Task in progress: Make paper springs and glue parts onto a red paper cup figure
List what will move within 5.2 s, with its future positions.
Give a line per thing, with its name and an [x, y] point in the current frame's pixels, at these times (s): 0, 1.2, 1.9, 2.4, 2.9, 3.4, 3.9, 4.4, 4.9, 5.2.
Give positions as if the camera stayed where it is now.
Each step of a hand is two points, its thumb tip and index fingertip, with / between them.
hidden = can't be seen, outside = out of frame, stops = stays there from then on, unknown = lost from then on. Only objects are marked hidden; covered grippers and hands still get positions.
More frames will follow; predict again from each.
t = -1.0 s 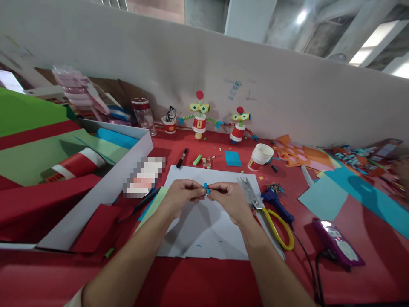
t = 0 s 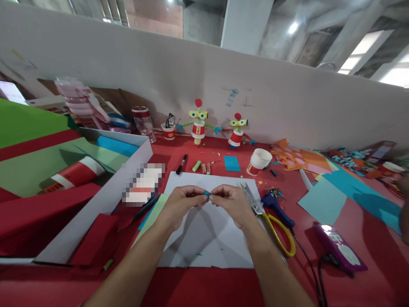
small blue paper piece: [207, 194] [208, 194] [207, 189] [206, 189] [200, 187] [193, 181] [194, 181] [198, 181] stops
scissors with red and yellow handles: [261, 212] [261, 212] [261, 212] [261, 212] [261, 212] [261, 212] [261, 214] [237, 219] [221, 222] [219, 221]
left hand: [210, 197]/[209, 195] [208, 196]/[203, 192] [208, 192]/[207, 186] [208, 192]/[205, 184] [203, 188]/[201, 186] [193, 183]/[191, 182] [193, 183]/[192, 177] [197, 185]/[196, 179] stops
right hand: [209, 197]/[210, 195] [208, 197]/[207, 195] [210, 192]/[206, 188] [207, 193]/[206, 189] [211, 194]/[214, 187] [266, 240]/[264, 225] [273, 238]/[268, 219] [244, 235]/[247, 212] [233, 235]/[234, 213] [232, 235]/[232, 214]

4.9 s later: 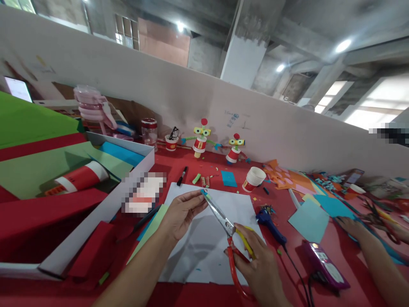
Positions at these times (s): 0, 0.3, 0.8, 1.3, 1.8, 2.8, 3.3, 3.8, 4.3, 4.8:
small blue paper piece: [204, 193] [204, 192] [204, 193] [205, 195] [206, 198] [206, 201] [207, 200] [206, 197] [207, 194] [209, 197]
scissors with red and yellow handles: [230, 229] [228, 229] [228, 231] [238, 227] [252, 227] stops
dark blue hot glue gun: [270, 224] [270, 224] [270, 224] [270, 224] [267, 219] [240, 226] [235, 236] [257, 220] [274, 225] [274, 225]
left hand: [205, 197]/[203, 191] [204, 197]/[203, 192] [203, 197]/[202, 192] [203, 200]/[203, 191] [204, 201]/[206, 194] [209, 203]/[209, 196] [209, 204]/[208, 197] [206, 198]/[205, 187] stops
right hand: [233, 248]/[234, 225] [232, 248]/[232, 226] [232, 245]/[233, 227] [244, 237]/[244, 227] [270, 226]/[270, 217] [234, 243]/[231, 246] [228, 252]/[228, 241] [251, 229]/[253, 224] [222, 210]/[224, 195] [213, 199]/[210, 196]

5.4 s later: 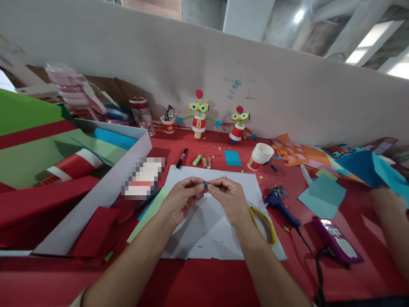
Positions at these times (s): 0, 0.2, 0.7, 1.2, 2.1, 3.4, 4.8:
small blue paper piece: [206, 185] [205, 185] [204, 182] [204, 182] [200, 182] [201, 181] [198, 179]
dark blue hot glue gun: [281, 206] [281, 206] [281, 206] [281, 206] [278, 204] [230, 214] [281, 206]
left hand: [206, 185]/[202, 183] [206, 185]/[202, 182] [204, 183]/[201, 181] [206, 184]/[206, 177] [203, 181]/[201, 180] [202, 186]/[201, 179] [200, 180]/[198, 177]
right hand: [207, 186]/[207, 185] [207, 186]/[205, 184] [208, 185]/[204, 182] [209, 186]/[202, 181] [284, 213]/[282, 203] [224, 233]/[223, 224] [281, 209]/[284, 205]

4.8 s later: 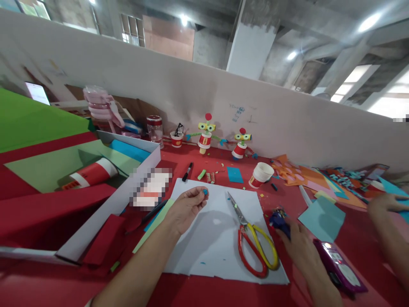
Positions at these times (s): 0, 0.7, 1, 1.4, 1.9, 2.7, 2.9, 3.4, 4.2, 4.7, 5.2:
small blue paper piece: [206, 192] hidden hidden hidden hidden hidden hidden hidden [197, 200] [199, 192] [197, 197]
left hand: [208, 193]/[206, 191] [194, 205]/[197, 210] [191, 212]/[198, 212] [191, 218]/[199, 210] [190, 221]/[198, 213] [194, 218]/[197, 217] [192, 217]/[196, 219] [191, 215]/[195, 217] [197, 202]/[200, 197] [198, 196]/[201, 188] [197, 198]/[198, 197]
right hand: [282, 228]/[284, 224] [213, 221]/[208, 223] [213, 220]/[209, 223] [213, 222]/[208, 225] [207, 219]/[195, 202] [205, 221]/[197, 215] [205, 221]/[198, 216] [205, 212]/[199, 212] [209, 204]/[206, 209] [208, 202]/[209, 201] [209, 205]/[205, 200]

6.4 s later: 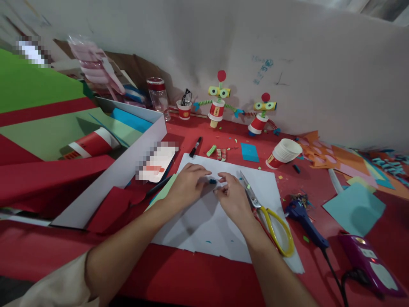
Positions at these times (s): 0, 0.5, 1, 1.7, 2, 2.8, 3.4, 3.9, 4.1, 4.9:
small blue paper piece: [212, 182] [217, 177] hidden hidden hidden hidden [208, 170] [207, 166] [208, 160] hidden
left hand: [200, 181]/[213, 173] [216, 182]/[217, 178] [214, 181]/[213, 175] [217, 188]/[217, 180] [218, 188]/[219, 182] [216, 186]/[217, 177] [210, 175]/[209, 164] [209, 170]/[210, 165] [207, 162]/[212, 158] [220, 190]/[225, 187]
right hand: [219, 191]/[216, 175] [218, 183]/[214, 172] [217, 182]/[208, 179] [220, 187]/[210, 186] [222, 190]/[212, 189] [218, 187]/[209, 179] [216, 183]/[217, 170] [212, 191]/[207, 182] [211, 193]/[204, 185] [187, 229]/[180, 212]

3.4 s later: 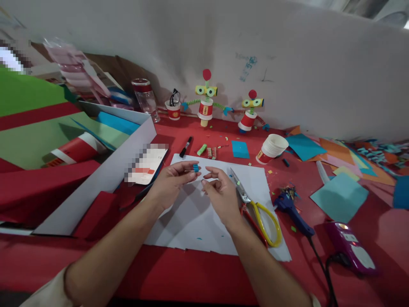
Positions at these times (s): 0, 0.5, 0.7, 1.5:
small blue paper piece: [196, 168] [196, 164] [198, 158] hidden
left hand: [198, 173]/[198, 162] [198, 169]/[200, 163] [197, 160]/[203, 156] [206, 187]/[211, 184]
right hand: [205, 180]/[206, 168] [203, 189]/[198, 180] [202, 191]/[195, 184] [175, 226]/[168, 211]

